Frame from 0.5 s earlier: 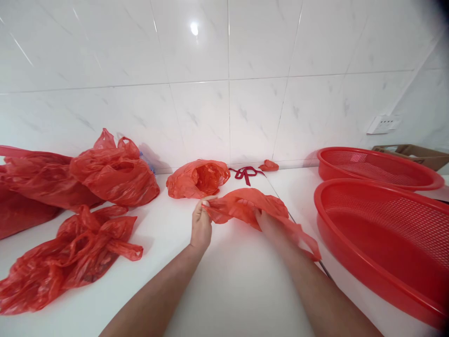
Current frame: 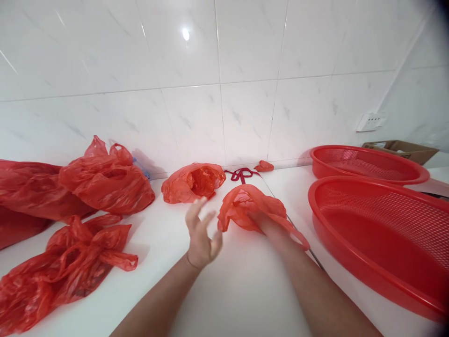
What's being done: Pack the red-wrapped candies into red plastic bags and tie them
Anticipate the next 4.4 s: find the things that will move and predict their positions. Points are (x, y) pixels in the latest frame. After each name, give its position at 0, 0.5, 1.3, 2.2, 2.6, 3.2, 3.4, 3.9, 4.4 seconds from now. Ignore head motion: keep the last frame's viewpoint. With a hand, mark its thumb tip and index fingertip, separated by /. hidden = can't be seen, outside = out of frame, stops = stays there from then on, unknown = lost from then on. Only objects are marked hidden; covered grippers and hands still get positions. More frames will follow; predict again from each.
red plastic bag: (239, 217) (233, 226) (241, 227) (243, 216) (246, 222) (246, 236) (242, 233) (240, 232) (238, 229)
left hand: (219, 230)/(218, 214) (226, 218)/(222, 219) (226, 245)/(226, 216) (240, 242)/(242, 246) (238, 250)/(241, 258) (234, 236)/(233, 236) (233, 248)/(232, 228) (228, 234)/(227, 220) (219, 224)/(222, 224)

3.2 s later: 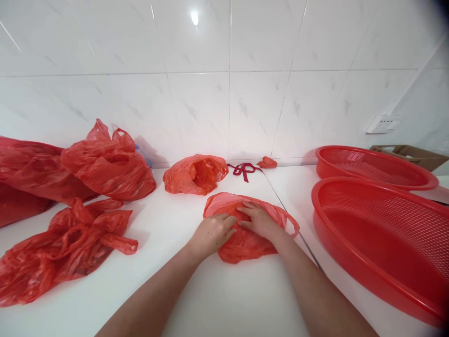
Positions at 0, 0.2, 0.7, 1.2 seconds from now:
red plastic bag: (246, 229) (242, 227) (239, 226) (238, 223)
left hand: (233, 229)/(232, 228) (232, 240)/(231, 222) (227, 227)/(227, 213) (219, 216)/(222, 217)
right hand: (240, 222)/(237, 209) (242, 213)/(238, 207) (248, 207)/(247, 205) (247, 210)/(243, 208)

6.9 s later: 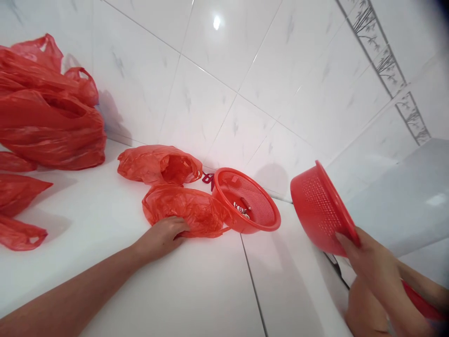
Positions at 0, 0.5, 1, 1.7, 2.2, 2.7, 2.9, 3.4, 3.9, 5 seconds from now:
red plastic bag: (184, 210) (186, 209) (188, 209) (188, 213) (188, 217) (186, 221) (186, 222) (186, 224) (186, 225) (186, 237)
red plastic colander basket: (245, 200) (245, 200) (245, 200) (269, 234) (290, 272) stops
handful of red-wrapped candies: (241, 209) (241, 209) (241, 209) (241, 209) (241, 209) (241, 209) (241, 209) (274, 282) (292, 283) (186, 224)

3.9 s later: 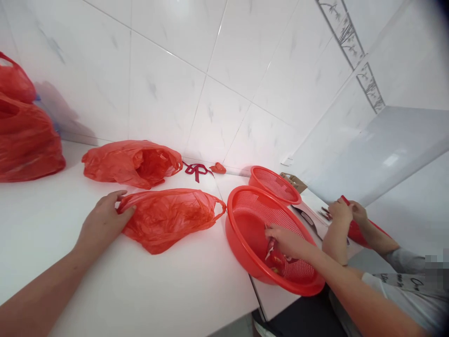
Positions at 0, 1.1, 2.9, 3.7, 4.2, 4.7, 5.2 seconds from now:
red plastic bag: (172, 217) (172, 228) (178, 220) stops
handful of red-wrapped candies: (272, 247) (170, 216) (169, 221) stops
left hand: (134, 205)/(127, 192) (138, 206)/(134, 215) (137, 208)/(132, 218) stops
right hand: (275, 245)/(273, 246) (182, 210)/(171, 213) unknown

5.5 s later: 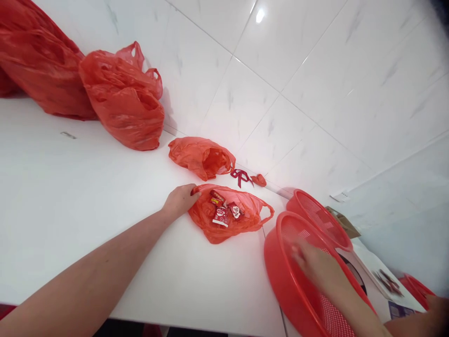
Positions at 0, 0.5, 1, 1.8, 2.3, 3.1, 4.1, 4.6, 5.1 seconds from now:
red plastic bag: (227, 213) (221, 215) (224, 215) (213, 206) (214, 205) (210, 199) (219, 208) (235, 206) (228, 214)
handful of red-wrapped candies: (225, 213) (225, 213) (225, 213) (222, 207) (223, 205) (229, 198) (225, 214) hidden hidden
orange-red wrapped candy: hidden (236, 210) (219, 210) (216, 203) hidden hidden hidden hidden hidden
left hand: (199, 193)/(193, 199) (198, 194)/(193, 199) (199, 194)/(193, 199) (201, 186)/(198, 176) (193, 193)/(200, 178) (184, 174)/(181, 172) (200, 225)/(189, 194) (221, 181)/(219, 175) (223, 204)/(219, 197)
right hand: (293, 253)/(293, 254) (246, 213)/(249, 200) (249, 235)/(249, 225) (233, 215)/(241, 199) (230, 216)/(236, 202) (241, 212)/(241, 211) unknown

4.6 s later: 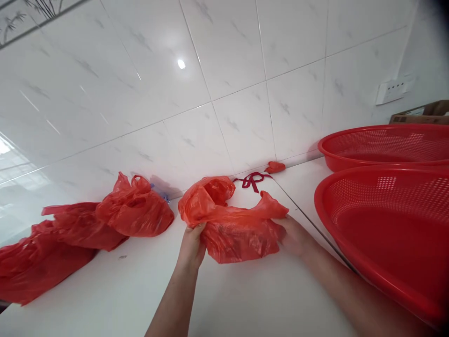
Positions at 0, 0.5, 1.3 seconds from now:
red plastic bag: (240, 232) (244, 242) (229, 240)
left hand: (208, 221)/(210, 214) (231, 236)/(229, 228) (214, 231)/(214, 228)
right hand: (268, 216)/(261, 214) (250, 230)/(248, 230) (240, 236)/(231, 228)

